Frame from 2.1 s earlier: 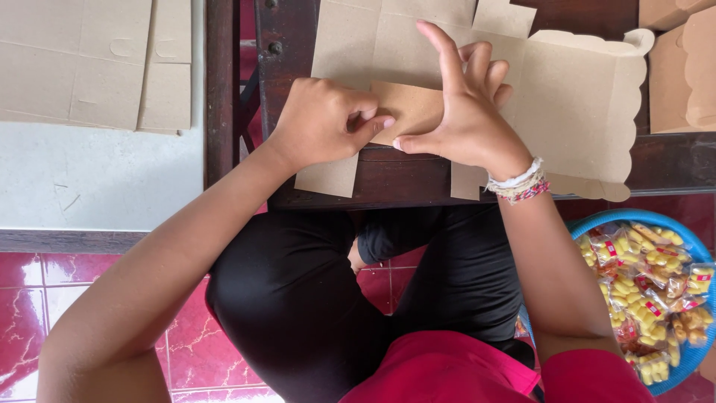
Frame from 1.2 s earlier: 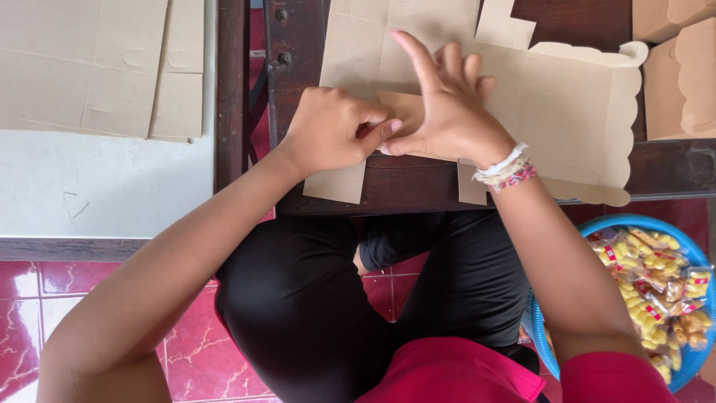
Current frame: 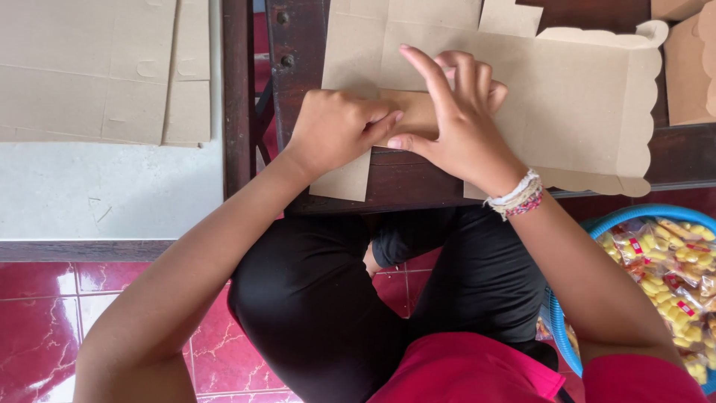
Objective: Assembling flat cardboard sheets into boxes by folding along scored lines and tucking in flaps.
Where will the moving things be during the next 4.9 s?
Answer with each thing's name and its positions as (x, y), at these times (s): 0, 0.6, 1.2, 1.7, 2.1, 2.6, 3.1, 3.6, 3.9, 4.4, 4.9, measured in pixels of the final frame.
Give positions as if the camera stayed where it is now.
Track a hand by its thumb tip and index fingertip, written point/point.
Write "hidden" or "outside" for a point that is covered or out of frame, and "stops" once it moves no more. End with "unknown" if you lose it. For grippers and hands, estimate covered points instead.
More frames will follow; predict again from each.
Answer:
scalloped-edge cardboard box blank: (481, 90) (486, 91) (481, 92) (483, 88) (490, 90) (493, 89) (454, 68) (407, 80) (388, 79) (406, 88) (388, 72)
left hand: (397, 114)/(367, 134) (396, 112)/(367, 133) (396, 112)/(367, 131) (396, 109)/(363, 131) (393, 127)/(388, 67) (388, 130)/(396, 118) (332, 101)/(351, 117) (270, 84)/(286, 79) (246, 72)/(267, 54) outside/(229, 22) (317, 102)/outside
right hand: (383, 149)/(405, 55) (396, 148)/(414, 70) (399, 146)/(421, 67) (456, 136)/(456, 96) (519, 88)/(529, 84) (544, 85)/(517, 97) (475, 215)/(482, 151) (529, 204)/(493, 167) (503, 203)/(485, 204) (449, 213)/(450, 230) (373, 216)/(359, 227)

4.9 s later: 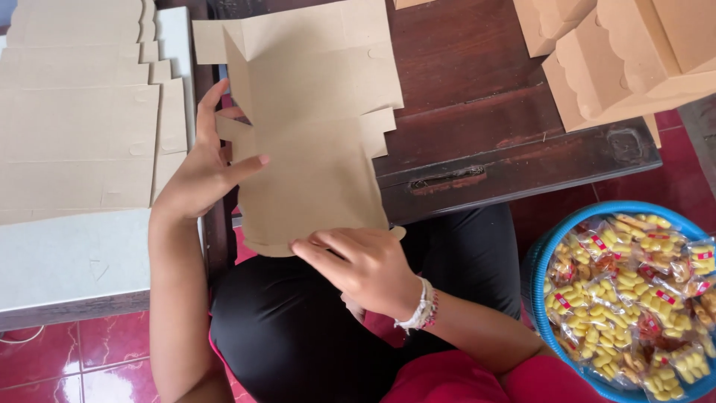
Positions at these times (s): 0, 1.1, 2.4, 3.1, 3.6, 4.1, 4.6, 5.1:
scalloped-edge cardboard box blank: (310, 128) (321, 148) (361, 134) (356, 131) (354, 129) stops
left hand: (264, 156)/(227, 84) (247, 155)/(235, 82) (318, 214)/(325, 175) (306, 191)/(330, 177) (350, 198)/(357, 178) (395, 189)/(393, 174) (387, 158)/(385, 149) (383, 160)/(378, 126)
right hand: (311, 237)/(298, 247) (336, 236)/(336, 233) (335, 202)/(325, 196) (407, 219)/(403, 183) (411, 197)/(408, 181) (442, 184)/(436, 159) (440, 153)/(455, 152) (436, 145)/(451, 139)

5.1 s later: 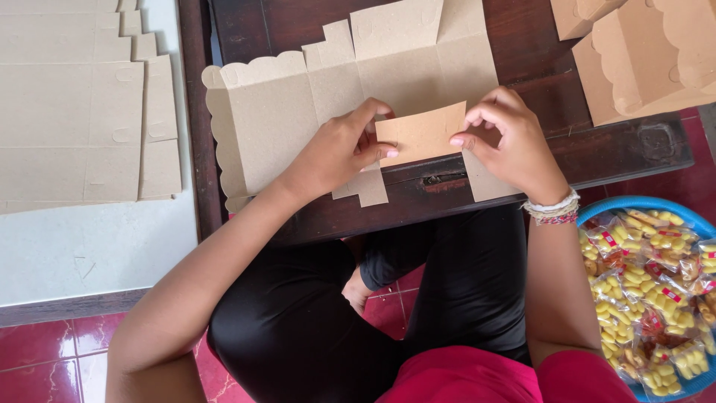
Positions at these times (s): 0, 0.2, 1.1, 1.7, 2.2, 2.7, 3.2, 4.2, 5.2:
right hand: (452, 136)/(468, 130) (451, 137)/(467, 129) (453, 138)/(450, 136) (459, 137)/(448, 136) (447, 144)/(447, 138) (443, 148)/(458, 138) (429, 154)/(461, 138) (392, 164)/(434, 137) (366, 166)/(406, 132)

